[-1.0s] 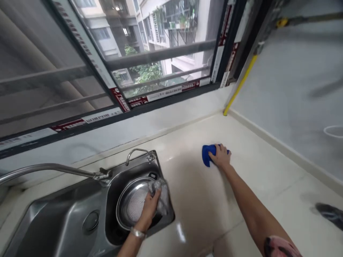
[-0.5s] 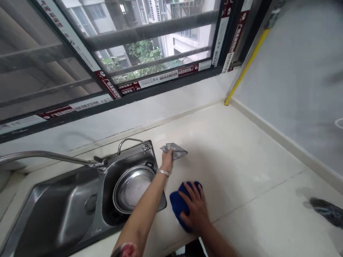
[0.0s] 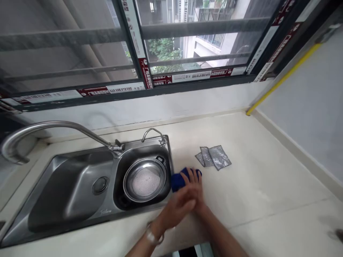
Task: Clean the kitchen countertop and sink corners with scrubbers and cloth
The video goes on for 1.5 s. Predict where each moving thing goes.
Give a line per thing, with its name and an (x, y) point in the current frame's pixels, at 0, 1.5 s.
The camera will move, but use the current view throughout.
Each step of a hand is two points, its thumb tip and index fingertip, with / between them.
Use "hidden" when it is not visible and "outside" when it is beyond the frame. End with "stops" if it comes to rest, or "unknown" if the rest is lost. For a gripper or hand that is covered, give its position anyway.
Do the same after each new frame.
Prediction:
left hand: (195, 202)/(197, 189) outside

